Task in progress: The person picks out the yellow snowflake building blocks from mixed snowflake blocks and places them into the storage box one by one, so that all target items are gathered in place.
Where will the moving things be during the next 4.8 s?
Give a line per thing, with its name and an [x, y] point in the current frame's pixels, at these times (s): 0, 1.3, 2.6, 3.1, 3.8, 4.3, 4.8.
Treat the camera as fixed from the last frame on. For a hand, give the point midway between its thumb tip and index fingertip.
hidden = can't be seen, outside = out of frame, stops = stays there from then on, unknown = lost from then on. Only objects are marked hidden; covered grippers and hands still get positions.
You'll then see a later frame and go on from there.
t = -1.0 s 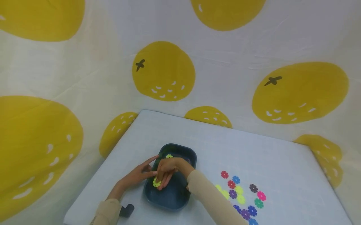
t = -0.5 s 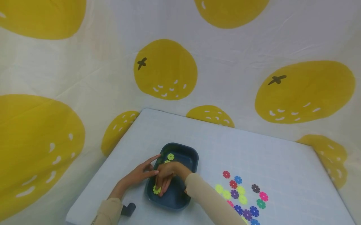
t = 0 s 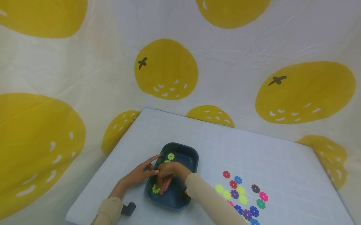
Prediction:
right hand: [156, 189] [187, 167] [242, 187] [248, 190] [244, 192] stops

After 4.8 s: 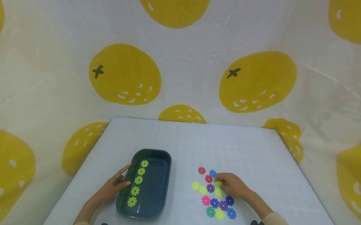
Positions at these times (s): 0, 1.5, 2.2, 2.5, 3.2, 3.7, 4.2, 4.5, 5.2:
yellow snowflake block: [218, 184] [221, 183] [220, 183] [219, 183] [214, 182] [211, 183] [208, 183] [205, 182] [199, 180]
right hand: [217, 187] [222, 185] [222, 185] [220, 185] [216, 184] [213, 184] [210, 184] [207, 184] [199, 182]

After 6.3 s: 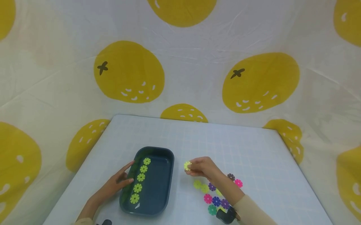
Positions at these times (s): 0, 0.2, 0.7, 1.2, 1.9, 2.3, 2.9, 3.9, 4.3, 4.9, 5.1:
yellow snowflake block: [188, 166] [186, 164] [181, 161] [174, 160] [166, 157] [161, 156] [156, 156] [151, 158] [154, 161] stops
right hand: [186, 166] [184, 164] [179, 161] [172, 161] [163, 158] [159, 156] [155, 155] [151, 158] [157, 161] stops

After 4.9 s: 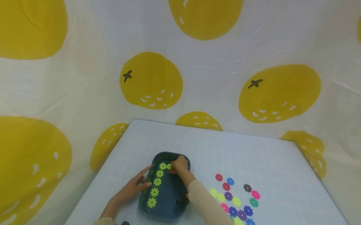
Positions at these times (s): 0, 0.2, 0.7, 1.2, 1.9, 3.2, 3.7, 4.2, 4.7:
right hand: [173, 167] [175, 166] [176, 161] [180, 159] [213, 172] [223, 200] [221, 200] [221, 200] [223, 202]

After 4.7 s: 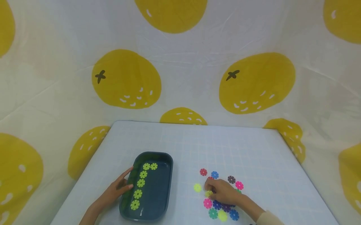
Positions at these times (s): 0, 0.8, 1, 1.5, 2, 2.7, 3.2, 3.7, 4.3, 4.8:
yellow snowflake block: [208, 194] [207, 188] [206, 188] [202, 189] [201, 190] [196, 191] [193, 191] [190, 189] [187, 187] [182, 186]
right hand: [206, 197] [206, 190] [205, 190] [201, 192] [199, 191] [195, 192] [192, 192] [187, 191] [184, 188] [179, 187]

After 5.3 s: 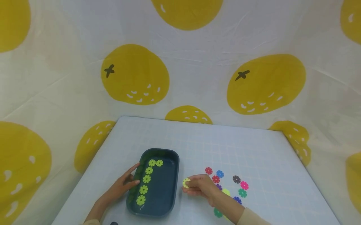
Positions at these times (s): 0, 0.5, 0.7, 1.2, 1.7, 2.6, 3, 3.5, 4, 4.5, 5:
yellow snowflake block: [186, 183] [180, 181] [179, 181] [177, 180] [172, 175] [168, 172] [165, 167] [160, 164] [157, 161] [156, 162] [157, 166]
right hand: [183, 184] [178, 183] [176, 182] [174, 181] [170, 175] [165, 171] [163, 166] [159, 163] [156, 160] [155, 161] [160, 166]

